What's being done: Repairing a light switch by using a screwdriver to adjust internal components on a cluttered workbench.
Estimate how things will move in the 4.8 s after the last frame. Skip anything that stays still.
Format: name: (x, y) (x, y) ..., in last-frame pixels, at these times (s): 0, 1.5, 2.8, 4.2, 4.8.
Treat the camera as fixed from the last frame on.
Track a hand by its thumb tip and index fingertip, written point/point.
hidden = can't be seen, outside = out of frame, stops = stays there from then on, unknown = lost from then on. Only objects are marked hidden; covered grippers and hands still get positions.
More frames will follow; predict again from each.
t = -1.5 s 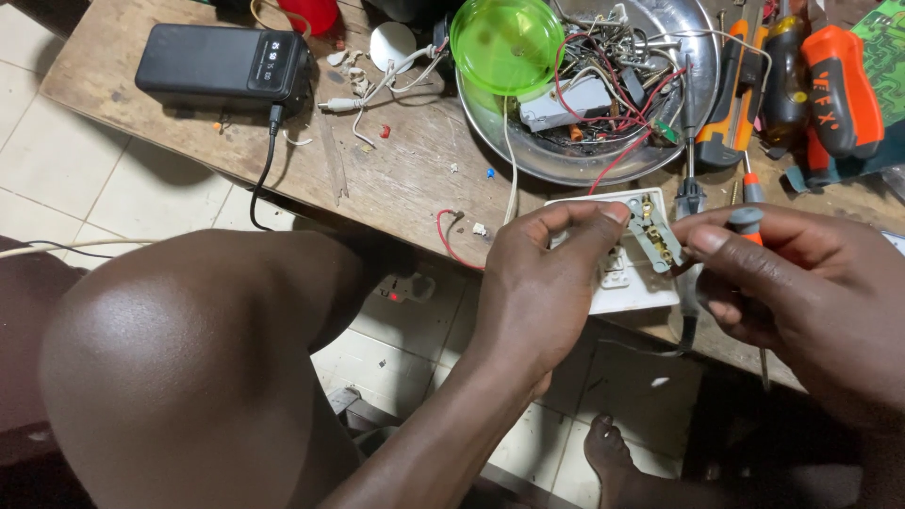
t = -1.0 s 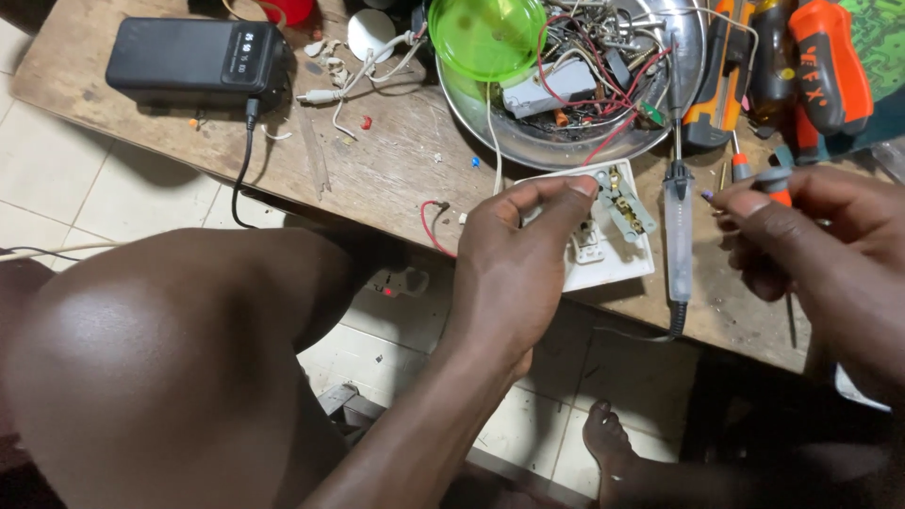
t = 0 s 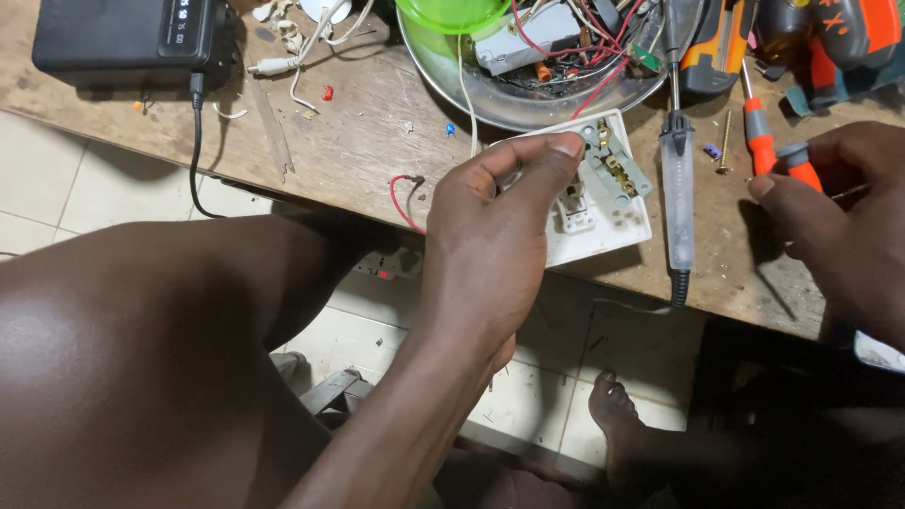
white light switch with grey and brass mechanism: (594, 192) (588, 190) (614, 207) stops
small orange screwdriver with grey cap: (807, 184) (784, 214) hidden hidden (775, 187)
left hand: (573, 143)/(585, 145) (566, 140)/(578, 143) (614, 156)/(620, 182) (606, 160)/(612, 179) (607, 159)/(611, 182)
right hand: (757, 177)/(788, 179) (793, 175)/(847, 135) (663, 184)/(652, 177) (649, 181)/(653, 183) (641, 184)/(657, 177)

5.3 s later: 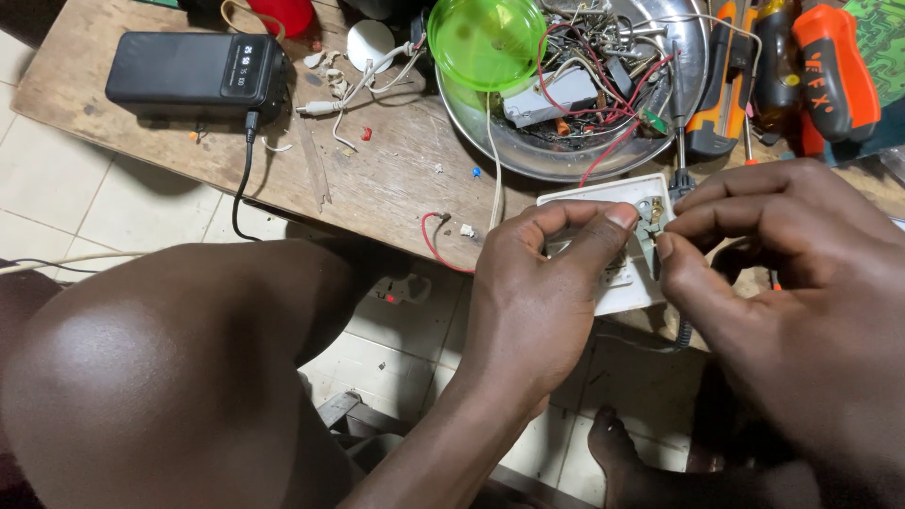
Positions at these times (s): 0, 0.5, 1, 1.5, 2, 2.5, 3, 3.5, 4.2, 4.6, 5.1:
white light switch with grey and brass mechanism: (628, 247) (630, 245) (629, 245) (633, 248) (637, 246) (644, 240) (656, 239) (656, 238) stops
tiny brass terminal piece: hidden (695, 223) hidden hidden hidden (674, 237) (732, 218) (761, 223) (741, 226) (747, 225) (687, 234)
left hand: (626, 210)/(632, 223) (618, 209)/(628, 218) (613, 199)/(619, 203) (610, 200)/(623, 203) (610, 200)/(620, 209) (613, 199)/(623, 214) (612, 206)/(622, 214) (615, 205)/(626, 213) stops
right hand: (667, 226)/(672, 228) (708, 216)/(710, 214) (708, 221)/(702, 214) (697, 235)/(696, 249) (694, 235)/(694, 241) (694, 236)/(692, 233) (757, 218)/(748, 216) (776, 231)/(786, 210) (764, 228)/(743, 207) (768, 231)/(749, 205) (711, 224)/(693, 220)

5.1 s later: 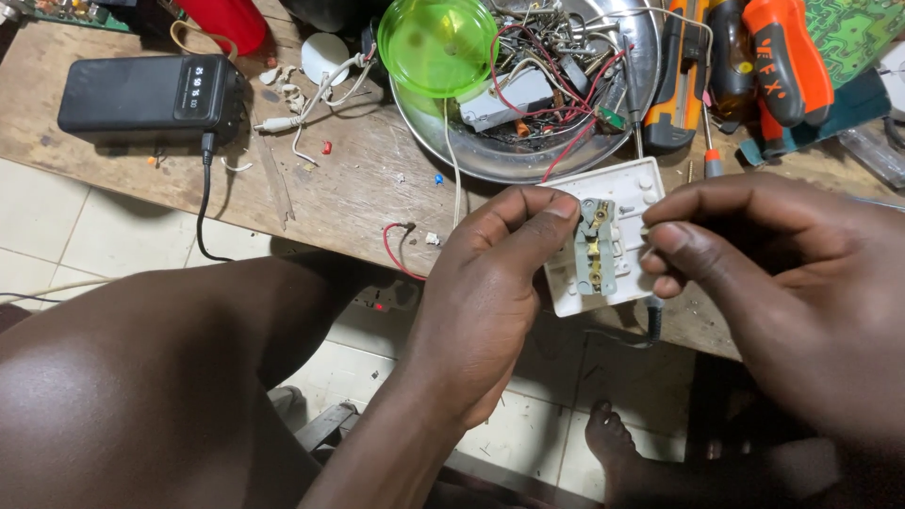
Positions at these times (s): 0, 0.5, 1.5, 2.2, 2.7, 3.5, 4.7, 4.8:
tiny brass terminal piece: (645, 230) (621, 234) hidden hidden hidden hidden hidden hidden
right hand: (667, 220)/(650, 216) (632, 233)/(638, 226) (648, 245)/(635, 232) (647, 232)/(642, 221) (644, 238)/(648, 224) (659, 258)/(649, 242) (642, 240)/(631, 230) (642, 240)/(633, 232)

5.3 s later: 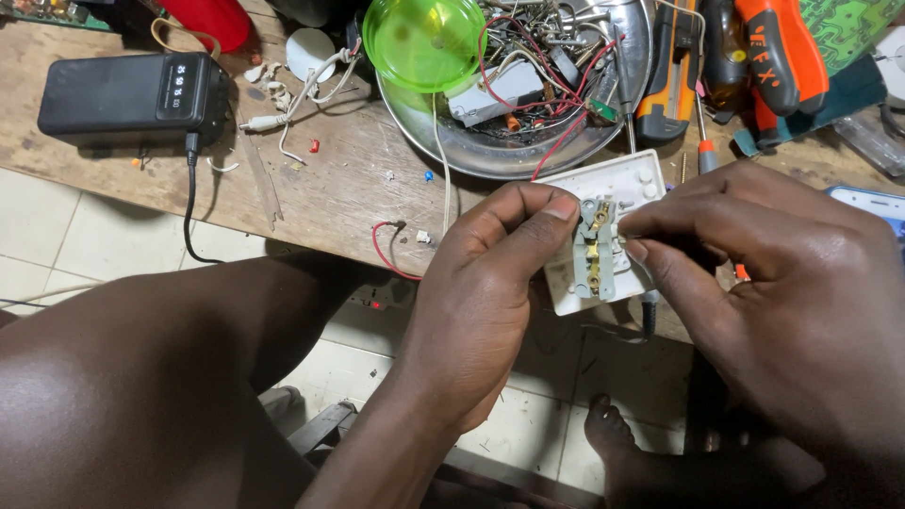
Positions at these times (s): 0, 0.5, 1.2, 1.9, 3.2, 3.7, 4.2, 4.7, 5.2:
right hand: (634, 233)/(628, 222) (632, 241)/(630, 235) (643, 240)/(642, 227) (639, 226)/(623, 218) (646, 243)/(626, 226) (640, 231)/(638, 214) (626, 232)/(623, 230) (625, 240)/(624, 217) (635, 266)/(639, 254)

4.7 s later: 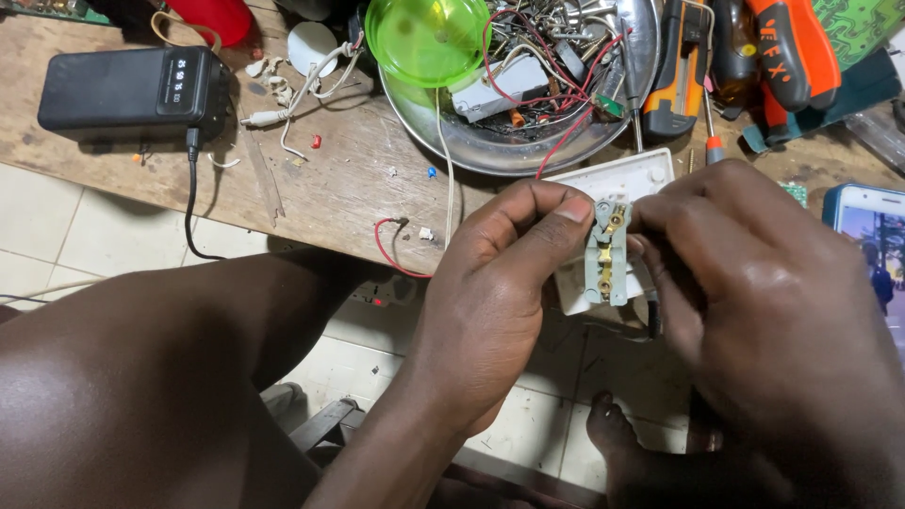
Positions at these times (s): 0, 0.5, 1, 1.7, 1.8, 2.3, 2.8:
left hand: (583, 204)/(599, 223) (587, 207)/(601, 227) (568, 203)/(585, 212) (569, 201)/(586, 216) (568, 202)/(585, 219) (563, 199)/(576, 215) (555, 192)/(569, 199)
right hand: (633, 238)/(633, 214) (643, 265)/(648, 253) (631, 232)/(622, 222) (639, 233)/(625, 233) (634, 234)/(622, 232) (624, 234)/(615, 236) (630, 220)/(622, 211)

